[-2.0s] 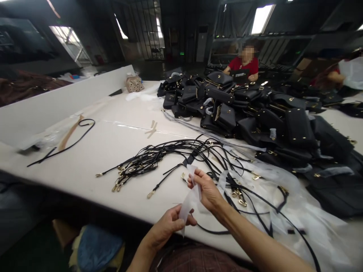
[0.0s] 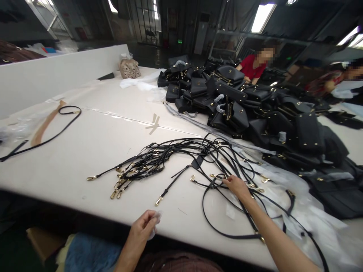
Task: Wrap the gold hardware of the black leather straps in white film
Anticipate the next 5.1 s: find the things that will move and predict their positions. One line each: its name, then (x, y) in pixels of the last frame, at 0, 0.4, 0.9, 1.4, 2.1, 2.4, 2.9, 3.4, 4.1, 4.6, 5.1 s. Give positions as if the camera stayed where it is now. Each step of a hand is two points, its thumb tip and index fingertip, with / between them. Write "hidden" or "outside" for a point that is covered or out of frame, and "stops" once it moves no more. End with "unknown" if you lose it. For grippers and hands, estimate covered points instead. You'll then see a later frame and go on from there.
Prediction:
white translucent film sleeve: (154, 224) (155, 227) (160, 220) (154, 242) outside (194, 257) outside outside (140, 265) outside (205, 239)
black leather strap with gold clasps: (213, 227) (212, 227) (211, 225) (223, 194) (217, 230) (221, 245) (223, 246) (223, 245) (220, 238) (237, 253) (221, 239)
left hand: (159, 214)/(159, 219) (163, 214)/(157, 224) (164, 210)/(158, 226) (154, 224)/(158, 235) (162, 252)/(182, 252) (204, 243)/(203, 242) (194, 235)/(192, 244) (197, 243)/(199, 245) (200, 235)/(202, 229) (218, 260)/(208, 221) (200, 242)/(199, 240)
right hand: (224, 179)/(227, 182) (224, 178)/(226, 180) (229, 176)/(229, 176) (234, 207)/(231, 203) outside (223, 242)/(221, 243) (219, 252)/(216, 236) (224, 245)/(229, 243) (230, 231)/(229, 242) (236, 263)/(218, 255) (230, 252)/(230, 250)

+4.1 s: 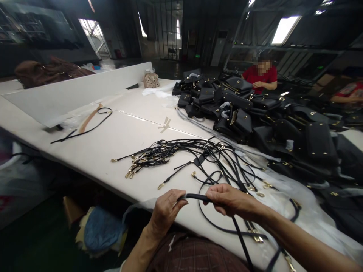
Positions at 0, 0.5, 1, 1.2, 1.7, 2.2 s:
white translucent film sleeve: (142, 205) (148, 224) (191, 207) (192, 208) (175, 236) (140, 247)
black leather strap with gold clasps: (205, 215) (217, 227) (208, 219) (209, 220) (203, 206) (204, 206)
left hand: (186, 200)/(188, 195) (196, 217)/(193, 190) (186, 207)/(186, 209) (188, 211)/(189, 209) (194, 212)/(195, 220) (196, 218)/(195, 213)
right hand: (206, 194)/(206, 207) (204, 209)/(196, 212) (205, 211)/(207, 214) (206, 211)/(208, 213) (203, 214)/(209, 216) (198, 213)/(205, 218)

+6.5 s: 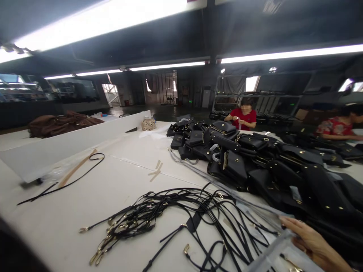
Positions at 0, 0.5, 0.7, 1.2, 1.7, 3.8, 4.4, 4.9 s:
white translucent film sleeve: (272, 252) (228, 196) (220, 186) stops
black leather strap with gold clasps: (273, 252) (228, 196) (220, 186) stops
black leather strap with gold clasps: (173, 233) (173, 233) (173, 233) (191, 242) outside outside (180, 251) (169, 248)
white translucent film sleeve: hidden hidden hidden hidden hidden hidden outside (151, 260)

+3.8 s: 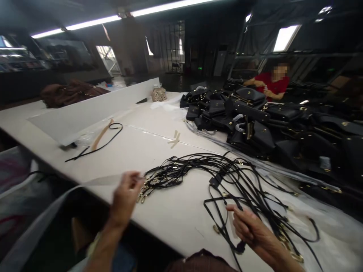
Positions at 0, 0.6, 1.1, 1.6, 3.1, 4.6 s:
black leather strap with gold clasps: (224, 223) (219, 200) (208, 197) (204, 205) (184, 235) (216, 242)
white translucent film sleeve: hidden (152, 213) (194, 204) (187, 215) (158, 256) (187, 239)
right hand: (234, 208)/(227, 209) (205, 205)/(206, 192) (199, 196)/(201, 201) (192, 207)/(199, 212) (182, 246)/(186, 269) (211, 237)/(215, 248)

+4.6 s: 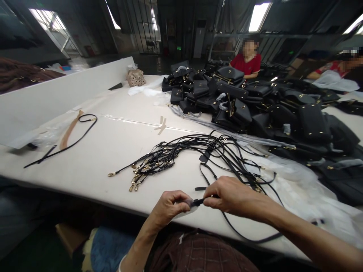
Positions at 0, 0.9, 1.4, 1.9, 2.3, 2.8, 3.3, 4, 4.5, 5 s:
black leather strap with gold clasps: (213, 204) (211, 192) (220, 203) (227, 213) (219, 203) (220, 201) (222, 201) (223, 204) (219, 201) (231, 210)
white translucent film sleeve: (187, 208) (195, 206) (192, 202) (196, 199) (189, 199) (189, 210) (193, 192) (194, 189) (196, 185) (160, 237)
left hand: (188, 208)/(191, 204) (197, 196)/(191, 202) (196, 201)/(196, 199) (199, 193)/(197, 200) (189, 189)/(190, 196) (201, 195)/(199, 195) (200, 198)/(200, 192) (200, 193)/(198, 185) (197, 184)/(195, 188) (205, 189)/(203, 195)
right hand: (209, 201)/(213, 208) (209, 200)/(211, 208) (214, 198)/(214, 202) (198, 196)/(197, 195) (207, 193)/(210, 197) (207, 189)/(208, 192) (208, 183)/(212, 189) (200, 185)/(203, 188) (201, 185)/(203, 190) (211, 196)/(212, 199)

